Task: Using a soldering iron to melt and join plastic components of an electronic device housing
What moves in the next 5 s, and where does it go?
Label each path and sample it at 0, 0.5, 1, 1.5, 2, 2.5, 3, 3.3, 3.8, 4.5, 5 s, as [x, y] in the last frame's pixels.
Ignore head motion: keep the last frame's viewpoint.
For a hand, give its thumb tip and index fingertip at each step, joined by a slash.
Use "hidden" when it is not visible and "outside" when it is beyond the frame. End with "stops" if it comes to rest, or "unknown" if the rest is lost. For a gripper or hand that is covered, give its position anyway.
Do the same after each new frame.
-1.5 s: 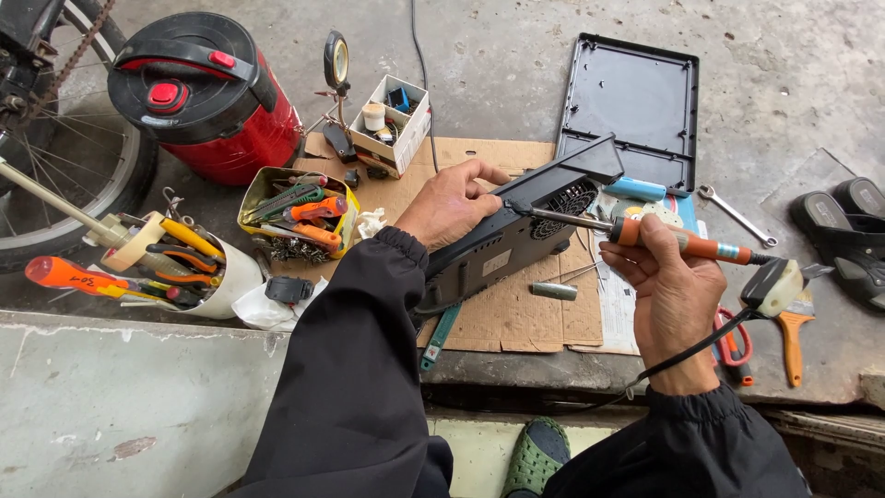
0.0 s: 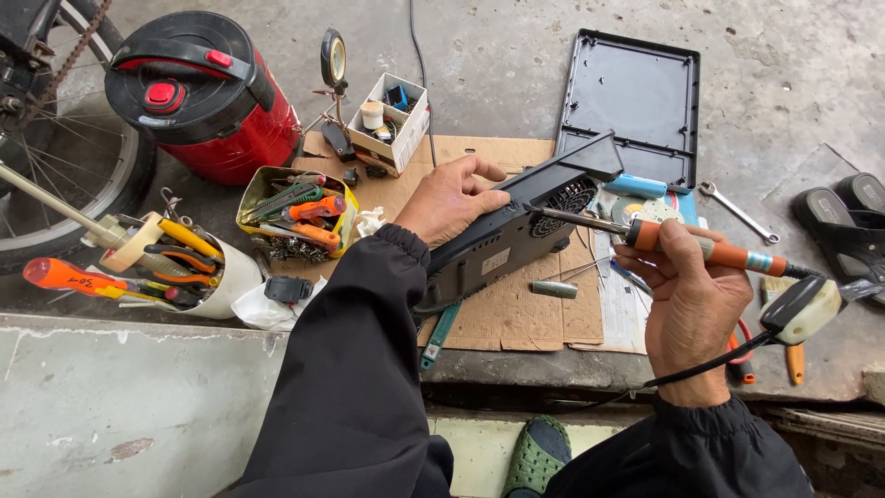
orange soldering iron: [665, 239] [674, 237] [648, 235] [648, 230] [648, 228] [652, 231] [650, 231] [653, 230] [652, 231] [656, 231] [644, 236]
left hand: [506, 198]/[503, 184] [519, 185]/[499, 194] [490, 176]/[494, 178] stops
right hand: [669, 227]/[666, 234] [678, 225]/[681, 231] [644, 219]/[642, 222] [640, 213]/[638, 217] [642, 207]/[634, 216] [648, 212]/[650, 220] [644, 213]/[643, 218] [647, 211]/[646, 219] [643, 212]/[644, 216] [650, 213]/[652, 219] [637, 219]/[640, 221]

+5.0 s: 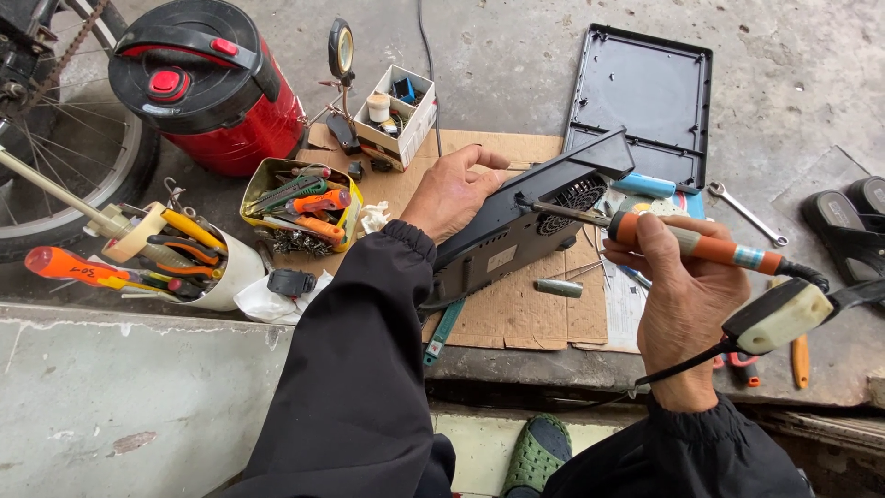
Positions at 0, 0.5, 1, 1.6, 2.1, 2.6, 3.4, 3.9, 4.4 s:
orange soldering iron: [657, 237] [657, 235] [653, 273] [598, 296] [592, 296] [591, 302] [584, 301] [582, 303] [591, 304]
left hand: [503, 175]/[507, 173] [502, 174]/[504, 173] [502, 175]/[507, 172] [506, 176]/[507, 174] [522, 188]/[509, 192] [513, 190]/[508, 191] [513, 191]/[507, 188] [516, 191]/[502, 188] [507, 174]/[505, 179]
right hand: [650, 219]/[652, 221] [652, 219]/[655, 221] [635, 266]/[652, 245] [580, 296]/[597, 274] [571, 300]/[590, 278] [568, 306]/[589, 283] [564, 312]/[579, 285] [562, 319]/[573, 292] [573, 315]/[587, 289]

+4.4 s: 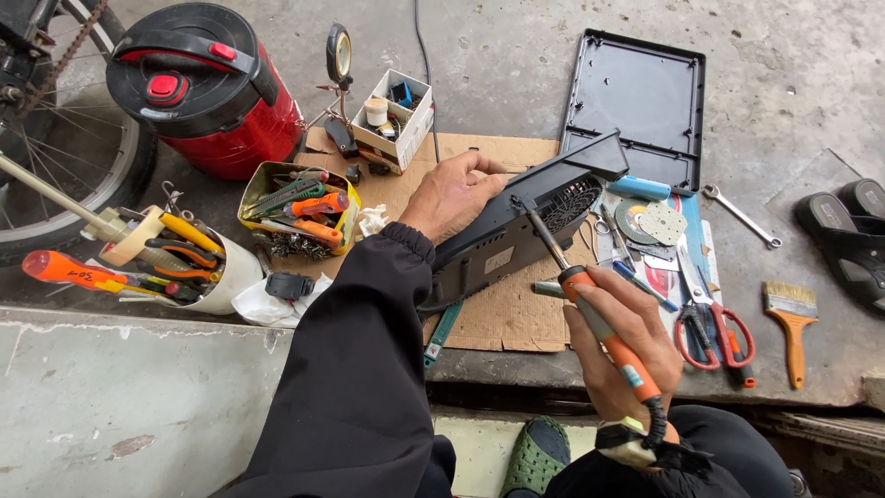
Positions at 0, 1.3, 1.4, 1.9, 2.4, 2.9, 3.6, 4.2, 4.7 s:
orange soldering iron: [589, 304] [658, 268] [655, 266] [648, 256] [655, 262] [651, 254] [656, 256] [651, 250] [668, 249]
right hand: [571, 316]/[585, 290] [656, 254]/[649, 249] [654, 256]/[647, 248] [646, 246]/[639, 236] [653, 248]/[648, 242] [646, 242]/[642, 235] [653, 244]/[645, 237] [648, 238]/[642, 232] [665, 234]/[651, 236]

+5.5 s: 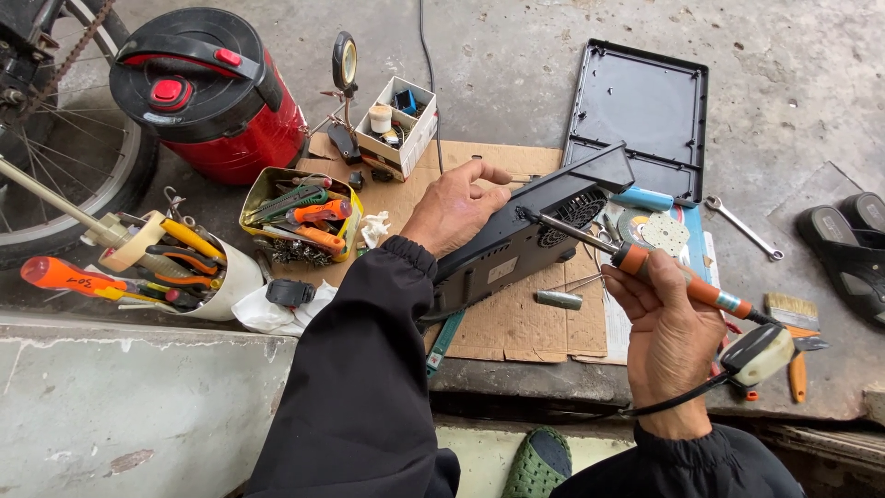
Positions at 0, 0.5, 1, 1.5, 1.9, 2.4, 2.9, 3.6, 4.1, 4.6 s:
orange soldering iron: [658, 271] [660, 259] [664, 226] [664, 219] [666, 216] [669, 219] [665, 216] [676, 211] [706, 247] [613, 308]
right hand: [657, 258]/[645, 259] [658, 246]/[646, 247] [664, 214]/[650, 226] [664, 207]/[648, 222] [666, 203]/[654, 218] [666, 202]/[657, 223] [662, 203]/[648, 220] [673, 200]/[662, 215] [694, 232]/[696, 220] [595, 316]/[615, 285]

